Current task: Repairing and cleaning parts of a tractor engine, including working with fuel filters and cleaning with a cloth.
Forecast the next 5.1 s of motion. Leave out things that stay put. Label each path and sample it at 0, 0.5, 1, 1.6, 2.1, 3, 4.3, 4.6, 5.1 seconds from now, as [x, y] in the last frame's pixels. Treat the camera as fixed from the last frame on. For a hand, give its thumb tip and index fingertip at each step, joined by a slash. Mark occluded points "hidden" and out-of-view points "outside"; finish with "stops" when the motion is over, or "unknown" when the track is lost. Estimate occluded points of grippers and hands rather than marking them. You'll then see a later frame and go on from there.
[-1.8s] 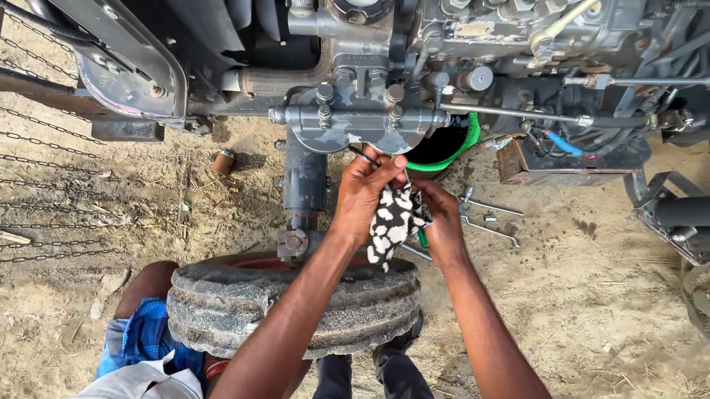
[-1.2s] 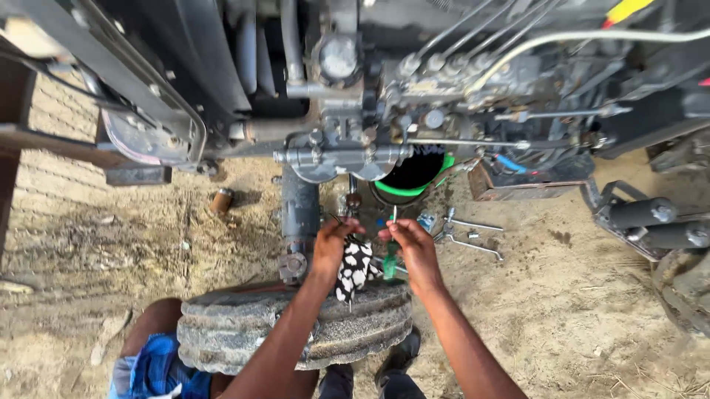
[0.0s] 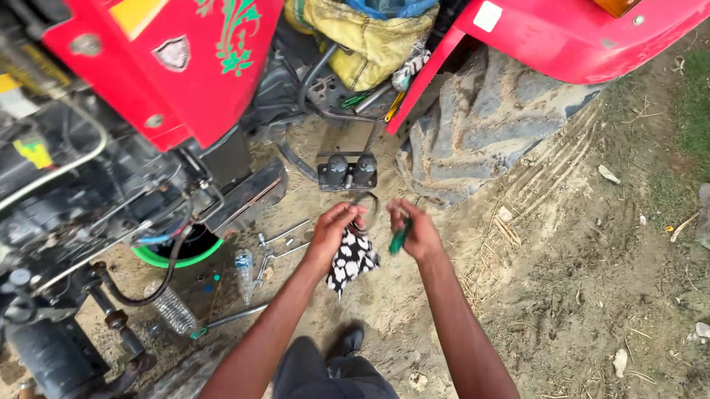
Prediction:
black and white patterned cloth: [352, 259] [347, 177] [343, 116] outside outside outside outside outside outside
green-handled screwdriver: [398, 237] [339, 84] stops
black rubber sealing rings: [364, 211] [350, 133] [359, 77] outside outside outside hidden hidden hidden
left hand: [355, 211]/[365, 215] [349, 126]/[355, 131] [356, 70]/[363, 75] outside outside outside outside outside outside
right hand: [400, 200]/[392, 201] [385, 136]/[395, 123] [378, 89]/[379, 88] outside outside outside outside outside outside

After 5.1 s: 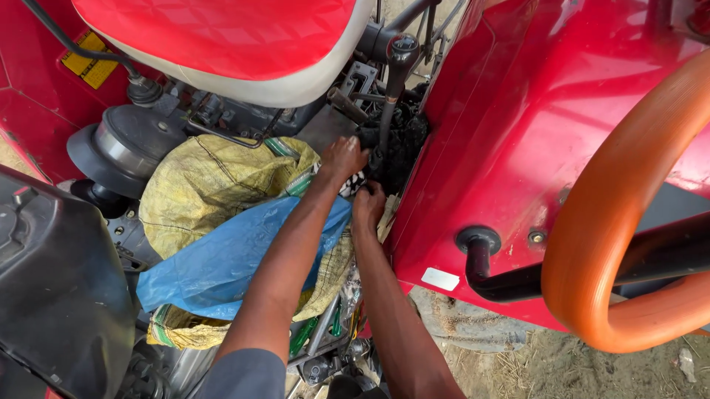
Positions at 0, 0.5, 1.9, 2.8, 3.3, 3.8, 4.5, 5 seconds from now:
black and white patterned cloth: [351, 183] [354, 161] hidden [342, 212] [319, 208] [270, 270] outside outside
crumpled black rag: [399, 139] [376, 130] [378, 156] [368, 174] [368, 174] [368, 174] hidden hidden
left hand: [366, 154]/[355, 147] [347, 124]/[336, 115] [361, 185]/[372, 181] [351, 191]/[358, 192] [322, 151]/[342, 155] [254, 279]/[287, 256] outside outside
right hand: [361, 191]/[362, 182] [366, 204]/[377, 188] [362, 208]/[381, 201] [352, 215]/[369, 204] [317, 206]/[330, 191] [270, 283]/[273, 258] outside outside

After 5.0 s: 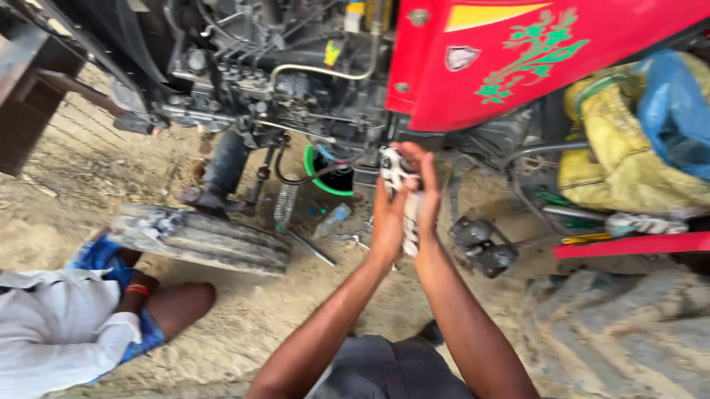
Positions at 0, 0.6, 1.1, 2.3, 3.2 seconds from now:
black and white patterned cloth: [402, 188] [331, 160] [299, 156] [249, 124] [285, 132]
left hand: [399, 181]/[395, 165] [315, 136]/[326, 113] [315, 142]/[322, 136] [285, 130]/[296, 130] [284, 150]/[291, 141]
right hand: [431, 155]/[406, 153] [352, 131]/[324, 123] [317, 147]/[313, 163] [274, 90]/[269, 76] [279, 145]/[282, 117]

